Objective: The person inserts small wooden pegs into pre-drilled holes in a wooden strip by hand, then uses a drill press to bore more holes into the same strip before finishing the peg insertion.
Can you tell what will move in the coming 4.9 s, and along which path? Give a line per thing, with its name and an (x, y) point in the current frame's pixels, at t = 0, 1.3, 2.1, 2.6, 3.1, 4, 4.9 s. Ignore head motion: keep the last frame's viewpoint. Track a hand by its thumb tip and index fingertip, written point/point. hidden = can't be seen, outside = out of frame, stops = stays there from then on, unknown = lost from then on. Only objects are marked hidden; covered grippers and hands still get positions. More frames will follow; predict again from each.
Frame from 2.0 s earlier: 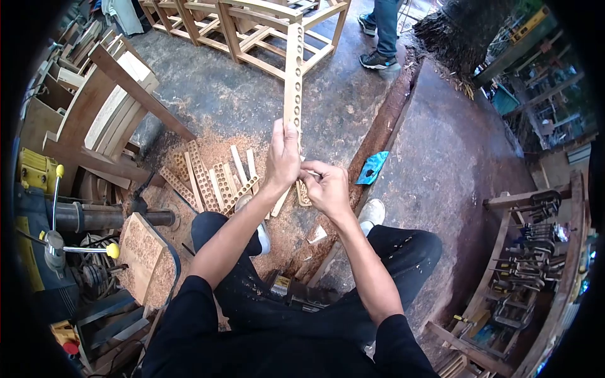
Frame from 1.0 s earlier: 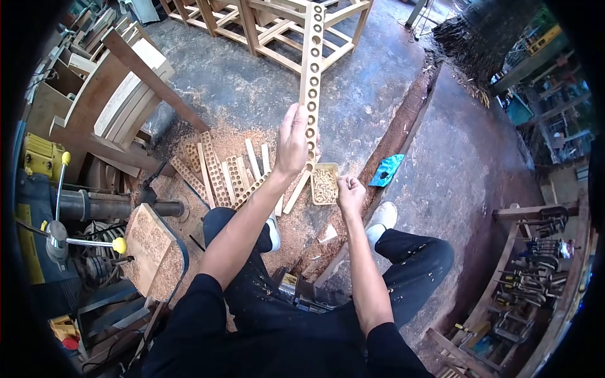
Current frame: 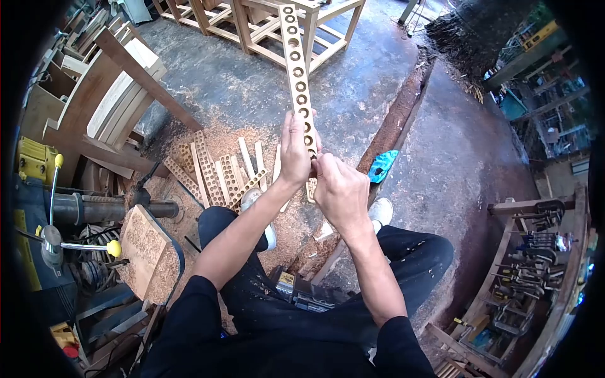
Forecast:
long wooden strip with a row of drilled holes: (301, 93) (318, 101) (303, 92) (302, 93) (330, 111) (341, 112) (339, 125)
left hand: (293, 115)/(315, 112) (309, 113)/(321, 122) (294, 104)/(312, 106) (286, 104)/(313, 110) (310, 121)/(326, 132) (323, 127)/(335, 132) (326, 135)/(340, 144)
right hand: (320, 164)/(323, 166) (330, 159)/(326, 149) (328, 174)/(329, 173) (313, 141)/(317, 143) (327, 158)/(325, 156) (332, 162)/(333, 158) (336, 173)/(338, 178)

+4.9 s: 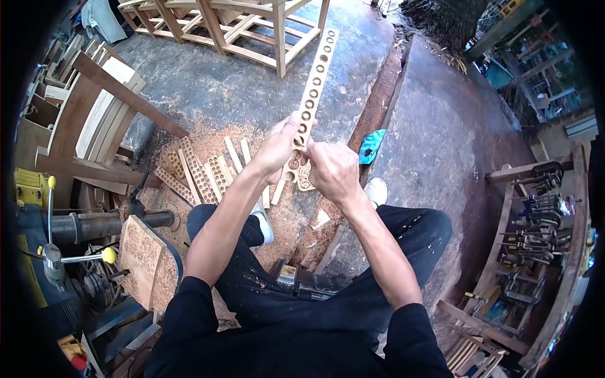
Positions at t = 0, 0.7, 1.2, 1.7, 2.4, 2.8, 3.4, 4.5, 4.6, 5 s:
long wooden strip with a row of drilled holes: (309, 104) (316, 102) (313, 99) (285, 85) (296, 87) (310, 102) (314, 104) (291, 96) (292, 99) (315, 101)
left hand: (297, 116)/(314, 123) (298, 115)/(316, 120) (303, 120)/(306, 116) (280, 99)/(288, 99) (285, 108)/(297, 108) (296, 118)/(305, 131) (289, 106)/(312, 129) (286, 115)/(300, 119) (292, 121)/(301, 124) (312, 126)/(311, 122)
right hand: (311, 152)/(313, 156) (315, 134)/(320, 135) (307, 143)/(308, 139) (313, 157)/(316, 157) (303, 129)/(304, 125) (316, 134)/(312, 134) (321, 135)/(318, 134) (302, 132)/(300, 122) (303, 139)/(301, 128) (329, 133)/(326, 134)

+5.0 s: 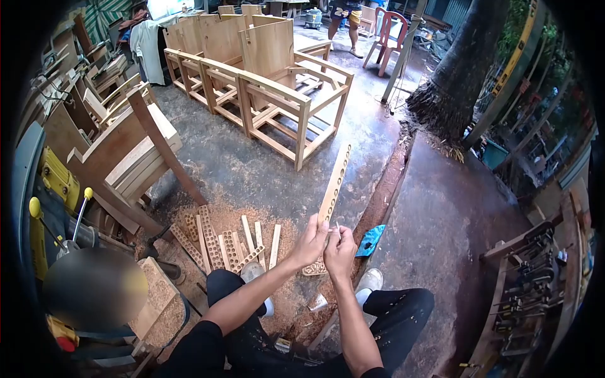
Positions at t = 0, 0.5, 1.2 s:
long wooden strip with a row of drilled holes: (329, 204) (316, 185) (328, 196)
left hand: (325, 224)/(325, 219) (312, 212)/(314, 210) (319, 214)/(321, 222)
right hand: (337, 230)/(335, 230) (329, 253)/(331, 256) (328, 220)/(329, 217)

